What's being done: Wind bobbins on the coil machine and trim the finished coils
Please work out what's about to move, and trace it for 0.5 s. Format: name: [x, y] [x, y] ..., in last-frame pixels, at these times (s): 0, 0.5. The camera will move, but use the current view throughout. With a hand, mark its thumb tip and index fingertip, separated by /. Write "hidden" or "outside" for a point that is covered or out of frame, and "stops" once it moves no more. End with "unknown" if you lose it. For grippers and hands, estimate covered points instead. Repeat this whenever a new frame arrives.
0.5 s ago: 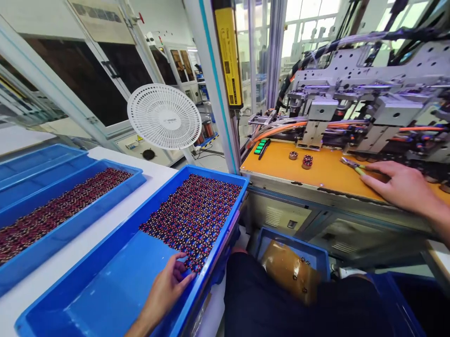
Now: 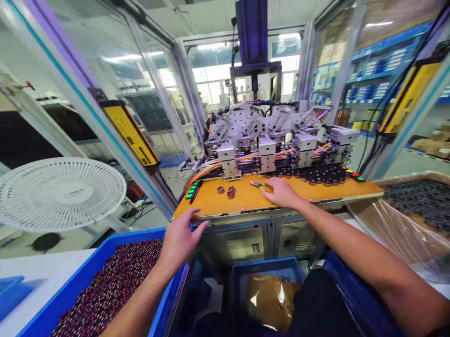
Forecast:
round coil with red windings: [231, 195] [220, 204]
left hand: [206, 223]/[199, 212] [229, 200]/[212, 191]

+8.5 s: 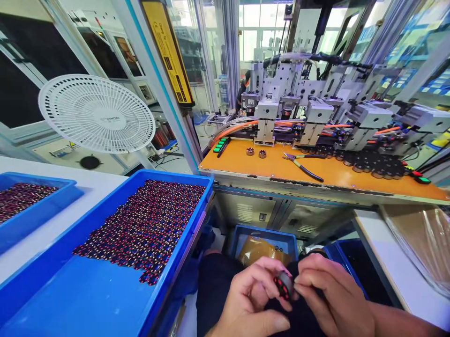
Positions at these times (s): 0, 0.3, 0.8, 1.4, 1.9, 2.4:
round coil with red windings: [285, 286] [288, 299] [285, 278] [286, 279] [286, 268] [281, 261]
left hand: [286, 331]/[271, 301] [261, 333]/[268, 291] [285, 319]/[278, 292] [286, 318]/[273, 288] [286, 277]/[285, 268] [276, 268]/[268, 249]
right hand: [304, 284]/[297, 289] [303, 305]/[305, 310] [310, 282]/[302, 287] [310, 283]/[302, 286] [303, 269]/[301, 277] [294, 260]/[299, 271]

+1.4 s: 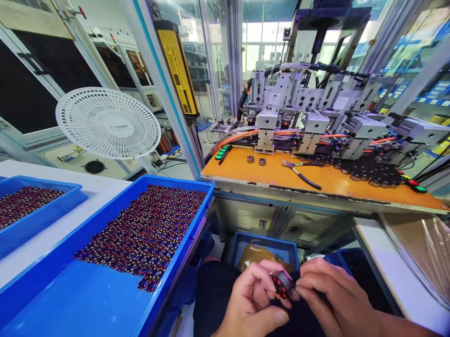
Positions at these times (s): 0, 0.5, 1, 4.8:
cutting pliers with green and black handles: [297, 169] [297, 169] [297, 169] [300, 291]
round coil with red windings: [283, 285] [283, 273] [279, 267] [266, 255]
left hand: [282, 324]/[270, 294] [283, 283]/[283, 275] [274, 275]/[267, 255] [263, 264]/[271, 260]
right hand: [306, 288]/[299, 292] [300, 275]/[298, 283] [291, 267]/[296, 277] [312, 333]/[288, 278]

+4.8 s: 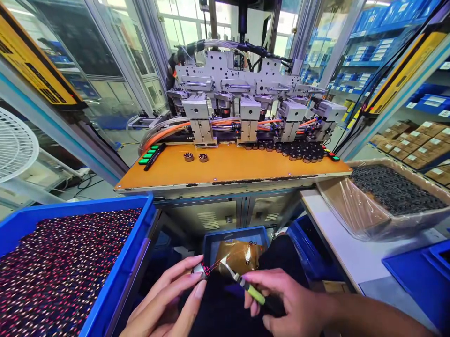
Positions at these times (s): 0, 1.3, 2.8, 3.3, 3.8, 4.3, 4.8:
cutting pliers with green and black handles: [249, 288] [253, 290] [243, 304] [242, 240] [237, 158] stops
round coil with red windings: [201, 271] [204, 285] hidden [200, 288] outside outside outside
left hand: [200, 283]/[205, 277] [202, 300]/[194, 298] unknown
right hand: [261, 326]/[235, 281] outside/[242, 312] outside [257, 255]/[233, 233] [238, 163]/[240, 154] stops

